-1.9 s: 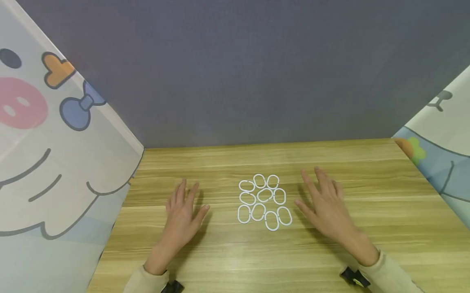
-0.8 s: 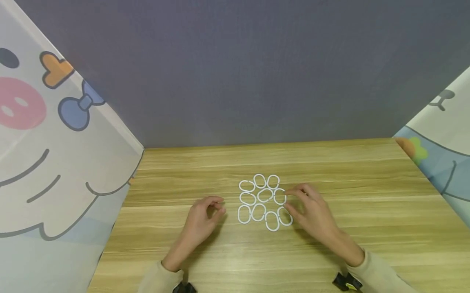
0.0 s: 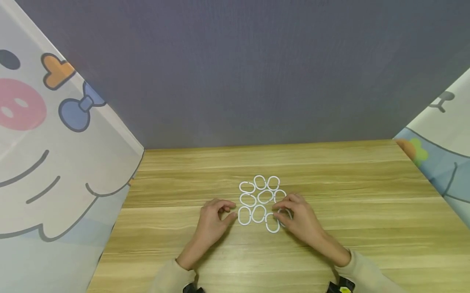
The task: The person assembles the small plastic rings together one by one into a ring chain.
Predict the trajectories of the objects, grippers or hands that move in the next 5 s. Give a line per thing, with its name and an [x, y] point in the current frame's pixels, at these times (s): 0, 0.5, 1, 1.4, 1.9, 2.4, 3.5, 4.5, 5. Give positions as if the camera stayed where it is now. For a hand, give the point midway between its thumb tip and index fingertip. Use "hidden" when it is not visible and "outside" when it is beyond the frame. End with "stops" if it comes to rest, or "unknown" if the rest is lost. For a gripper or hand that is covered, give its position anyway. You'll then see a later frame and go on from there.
white plastic ring: [245, 216] [245, 216] [244, 216] [243, 217] [240, 221] [238, 218] [245, 214] [250, 217] [253, 221]
white plastic ring: [272, 222] [272, 222] [273, 223] [273, 224] [274, 223] [273, 223] [271, 222] [265, 221] [262, 221]
left hand: [235, 215] [239, 215] [239, 217] [239, 217] [237, 219] [237, 214] [241, 213] [247, 216] [251, 220]
right hand: [275, 217] [272, 219] [271, 220] [271, 220] [273, 219] [273, 218] [271, 217] [266, 217] [265, 216]

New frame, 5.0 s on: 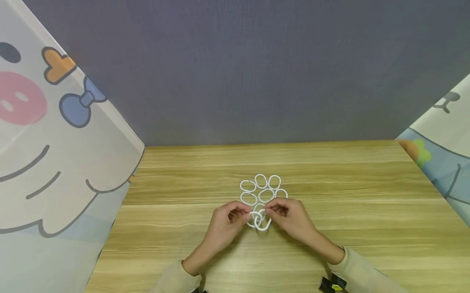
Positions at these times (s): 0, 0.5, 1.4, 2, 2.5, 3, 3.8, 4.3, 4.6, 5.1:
white plastic ring: [253, 220] [254, 218] [257, 211] [261, 214] [259, 218] [257, 218] [245, 223] [240, 223] [241, 224] [236, 225]
white plastic ring: [263, 220] [262, 213] [259, 208] [258, 208] [257, 209] [256, 209] [242, 214] [238, 216] stops
left hand: [252, 219] [251, 221] [251, 220] [249, 213] [248, 214] [246, 214] [233, 219] [229, 221] stops
right hand: [266, 215] [269, 213] [270, 211] [268, 214] [267, 215] [269, 213] [282, 212] [289, 211] [289, 212] [288, 215]

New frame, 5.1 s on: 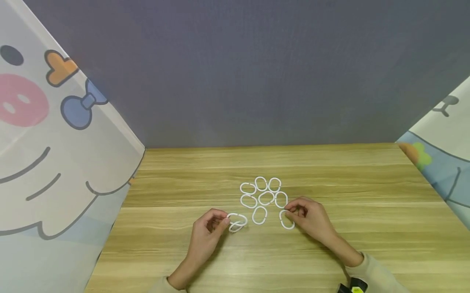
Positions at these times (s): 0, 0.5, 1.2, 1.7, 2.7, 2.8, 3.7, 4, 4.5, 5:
white plastic ring: [236, 227] [234, 228] [233, 227] [234, 228] [240, 229] [241, 229] [246, 230] stops
white plastic ring: [237, 220] [238, 222] [238, 222] [239, 222] [244, 223] [245, 223] [248, 223] stops
white plastic ring: [287, 219] [288, 222] [288, 222] [286, 219] [278, 218] [275, 219] [261, 221] [260, 221] [259, 223] [258, 225]
left hand: [228, 224] [229, 225] [229, 225] [230, 226] [235, 227] [236, 227] [241, 228] stops
right hand: [288, 217] [287, 217] [288, 216] [287, 213] [279, 213] [277, 213] [263, 216] [262, 216] [260, 218] [258, 219]

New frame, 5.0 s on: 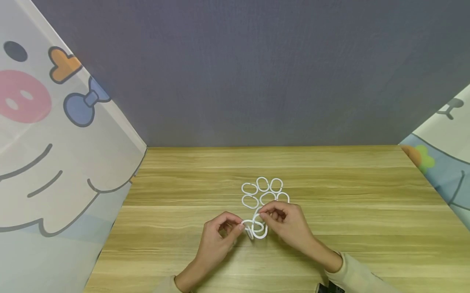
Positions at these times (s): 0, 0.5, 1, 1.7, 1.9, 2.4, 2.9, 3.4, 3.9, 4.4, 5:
white plastic ring: [250, 233] [248, 232] [246, 232] [247, 233] [255, 230] [249, 232] [248, 241] [246, 238] [255, 238] [250, 237] [244, 240]
white plastic ring: [252, 225] [251, 226] [248, 225] [250, 223] [255, 218] [254, 223] [251, 233] [247, 230] [254, 229] [252, 229] [242, 231]
white plastic ring: [259, 225] [262, 221] [262, 218] [259, 212] [258, 214] [256, 217] [254, 222] [251, 222] [250, 222] [249, 222] [239, 224]
left hand: [244, 230] [243, 230] [239, 230] [245, 237] [245, 237] [243, 228] [244, 229] [244, 230] [243, 230] [241, 229] [230, 230]
right hand: [260, 220] [263, 215] [268, 216] [269, 215] [268, 216] [266, 220] [263, 224] [262, 226] [261, 227] [261, 227] [266, 223]

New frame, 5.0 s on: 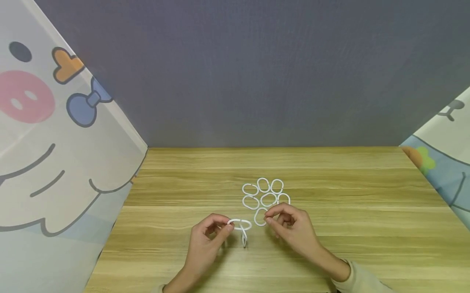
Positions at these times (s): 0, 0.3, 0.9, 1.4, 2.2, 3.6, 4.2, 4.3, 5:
white plastic ring: [245, 241] [242, 236] [243, 231] [247, 234] stops
white plastic ring: [261, 216] [261, 216] [261, 216] [261, 216] [261, 217] [264, 226] [265, 223] [265, 223] [266, 213]
right hand: [267, 223] [268, 220] [268, 216] [266, 216] [265, 216] [265, 223] [267, 219] [267, 219] [267, 211]

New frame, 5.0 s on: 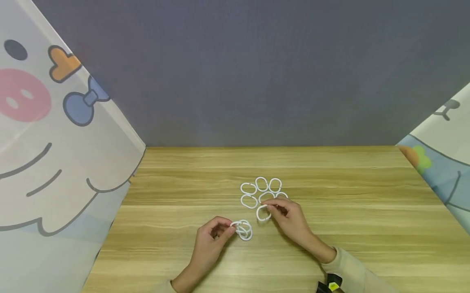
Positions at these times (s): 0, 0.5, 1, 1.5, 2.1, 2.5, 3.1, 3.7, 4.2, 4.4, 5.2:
white plastic ring: [264, 212] [258, 212] [257, 213] [259, 214] [253, 220] [250, 224] [250, 225] [256, 221] [257, 221] [255, 219] [252, 224]
right hand: [265, 210] [264, 215] [263, 217] [260, 214] [256, 221] [253, 226] [252, 226] [261, 223] [262, 225] [261, 226] [258, 232]

